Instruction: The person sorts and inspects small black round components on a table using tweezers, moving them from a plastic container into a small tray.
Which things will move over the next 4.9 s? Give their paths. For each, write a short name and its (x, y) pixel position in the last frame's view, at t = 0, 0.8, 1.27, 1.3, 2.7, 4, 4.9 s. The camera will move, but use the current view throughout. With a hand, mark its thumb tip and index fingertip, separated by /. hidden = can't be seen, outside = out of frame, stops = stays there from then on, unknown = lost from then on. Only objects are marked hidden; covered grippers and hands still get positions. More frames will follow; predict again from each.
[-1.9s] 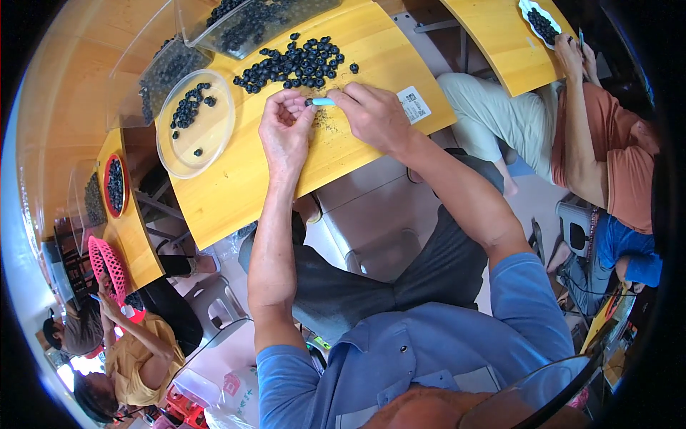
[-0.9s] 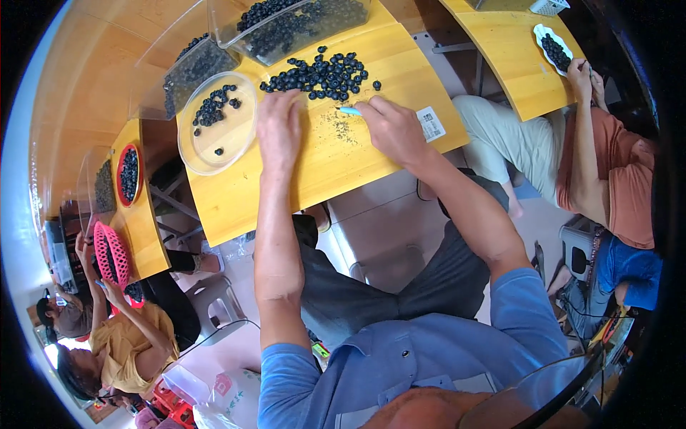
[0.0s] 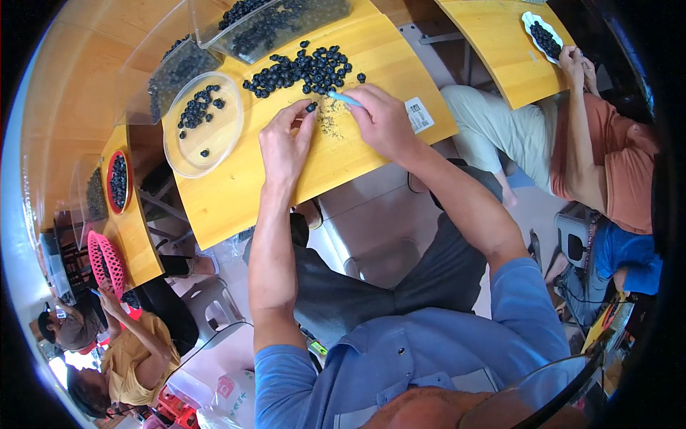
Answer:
light blue hand tool: (346, 100) (343, 100) (337, 110) (337, 111) (336, 105) (336, 103) (334, 110)
small black round component: (312, 106) (320, 107) (317, 111) (315, 111) (259, 115) hidden hidden
small black round component: hidden hidden hidden hidden hidden (301, 103) (316, 110)
left hand: (313, 114)/(306, 101) (324, 112)/(317, 102) (321, 115)/(313, 108) (321, 115)/(313, 108) (263, 118)/(256, 116) (301, 104)/(301, 93) (321, 113)/(309, 97)

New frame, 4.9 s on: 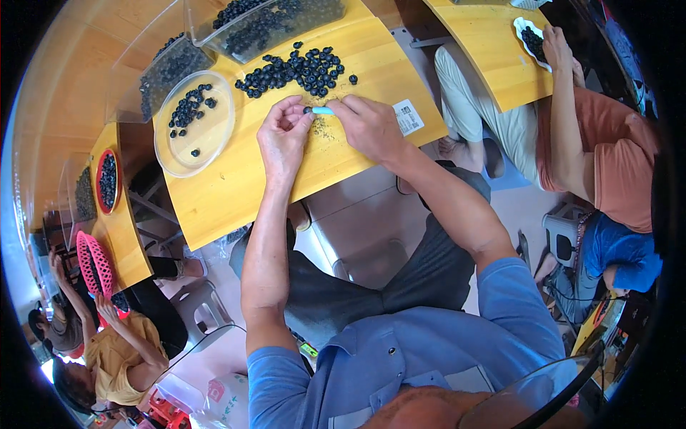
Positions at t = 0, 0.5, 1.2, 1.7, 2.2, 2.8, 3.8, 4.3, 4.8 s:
light blue hand tool: (325, 110) (326, 107) (339, 94) (340, 96) (333, 101) (325, 108) (335, 96) (348, 82) (348, 83)
left hand: (312, 114)/(301, 98) (297, 118)/(290, 106) (308, 97)/(299, 89) (308, 100)/(300, 93) (305, 111)/(302, 98) (312, 112)/(300, 95) (225, 112)/(216, 102) (328, 97)/(322, 89) (326, 100)/(318, 91)
right hand: (341, 116)/(334, 107) (345, 115)/(338, 108) (349, 98)/(343, 89) (347, 100)/(341, 92) (342, 106)/(336, 98) (342, 114)/(334, 103) (347, 103)/(340, 95) (356, 89)/(351, 79) (355, 90)/(351, 80)

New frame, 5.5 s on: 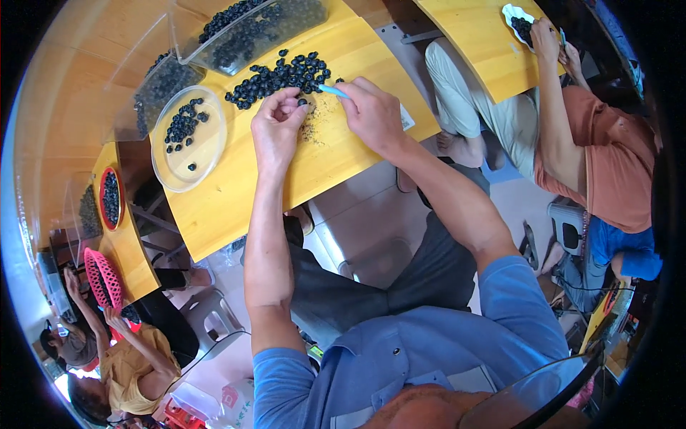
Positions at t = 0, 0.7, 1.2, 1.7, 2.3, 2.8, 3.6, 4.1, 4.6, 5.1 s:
light blue hand tool: (334, 91) (320, 107) (316, 109) (321, 105) (327, 99) (324, 102) (324, 104) (317, 111) stops
small black round component: hidden hidden hidden hidden (295, 95) (286, 103) (295, 109) (298, 111) (300, 113) (280, 121)
left hand: (306, 105)/(302, 97) (300, 111)/(289, 98) (301, 113)/(289, 98) (214, 126)/(206, 119) (298, 100)/(290, 92) (290, 107)/(284, 99) (302, 115)/(296, 101) (303, 115)/(290, 108) (303, 116)/(289, 107) (282, 125)/(270, 116)
right hand: (343, 97)/(338, 89) (334, 111)/(327, 102) (334, 112)/(324, 103) (338, 111)/(329, 104) (338, 103)/(329, 96) (337, 107)/(328, 99) (336, 109)/(328, 100) (334, 116)/(326, 108) stops

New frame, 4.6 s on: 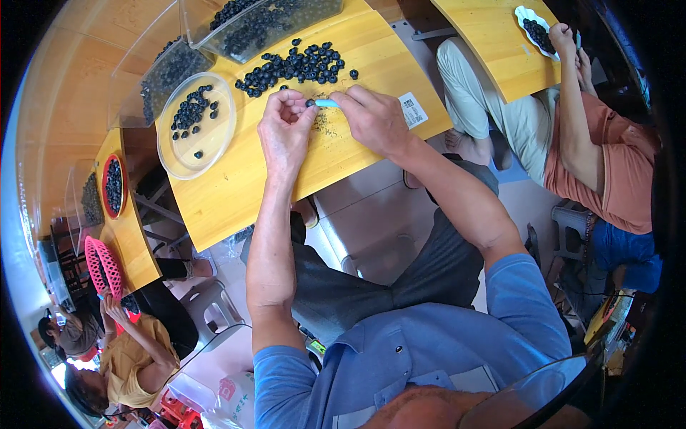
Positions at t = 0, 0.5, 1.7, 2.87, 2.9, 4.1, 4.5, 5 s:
light blue hand tool: (328, 103) (324, 101) (329, 101) (330, 96) (331, 97) (328, 102) (345, 82) (359, 69)
small black round component: (311, 103) (291, 111) (223, 110) stops
small black round component: (283, 88) (283, 88) (283, 88) (296, 101) (299, 102) (297, 110) (193, 130) hidden
left hand: (314, 107)/(300, 97) (293, 115)/(281, 105) (271, 104)/(266, 95) (304, 102)/(293, 93) (305, 104)/(294, 94) (299, 115)/(285, 97) (204, 119)/(196, 112) (315, 84)/(309, 73)
right hand: (345, 109)/(337, 99) (345, 108)/(339, 101) (347, 109)/(337, 100) (347, 102)/(339, 94) (346, 103)/(339, 94) (348, 108)/(338, 99) (356, 88)/(349, 78) (365, 78)/(360, 67)

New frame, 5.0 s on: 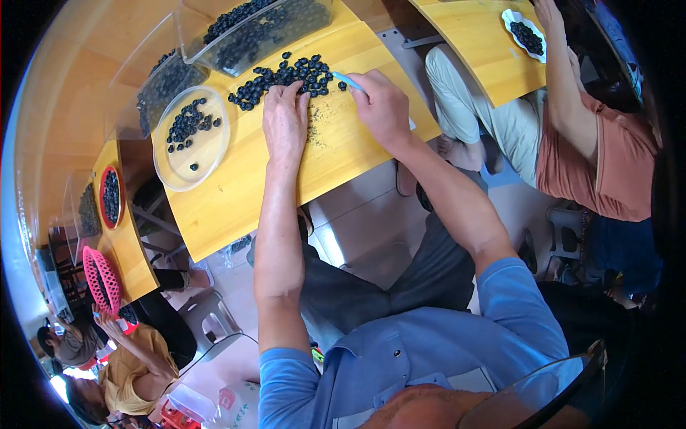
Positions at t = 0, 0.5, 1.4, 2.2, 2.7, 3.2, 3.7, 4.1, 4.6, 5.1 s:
light blue hand tool: (347, 80) (329, 98) (318, 111) (323, 105) (321, 108) (312, 118) (313, 119) (316, 111) (312, 121) (315, 112)
small black round component: hidden (296, 104) (301, 111) (232, 121) (283, 119) (295, 120) stops
left hand: (305, 96)/(299, 85) (299, 109)/(295, 100) (305, 115)/(294, 99) (237, 123)/(231, 115) (288, 124)/(280, 114) (297, 123)/(290, 112) (299, 123)/(286, 108) (299, 127)/(280, 112) (297, 127)/(281, 112) (296, 129)/(276, 114)
right hand: (353, 88)/(348, 78) (342, 105)/(335, 95) (336, 115)/(326, 105) (340, 113)/(332, 104) (338, 113)/(328, 106) (333, 121)/(321, 111) (333, 121)/(321, 112) (334, 118)/(326, 109) (330, 124)/(319, 114) (333, 119)/(324, 110)

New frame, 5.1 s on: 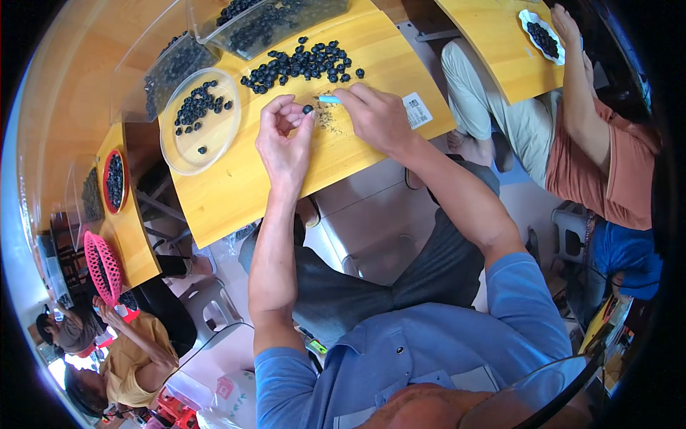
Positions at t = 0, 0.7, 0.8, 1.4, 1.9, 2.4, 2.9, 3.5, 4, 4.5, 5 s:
small black round component: hidden hidden hidden hidden hidden (284, 80) (299, 82) (300, 86) (304, 96) (306, 99) (312, 101)
left hand: (311, 114)/(291, 98) (311, 113)/(297, 99) (311, 114)/(296, 98) (301, 116)/(298, 106) (220, 119)/(213, 117) (288, 87)/(279, 79) (301, 87)/(288, 80) (305, 87)/(297, 79) (309, 98)/(303, 90) (310, 105)/(302, 95) (314, 105)/(302, 89)

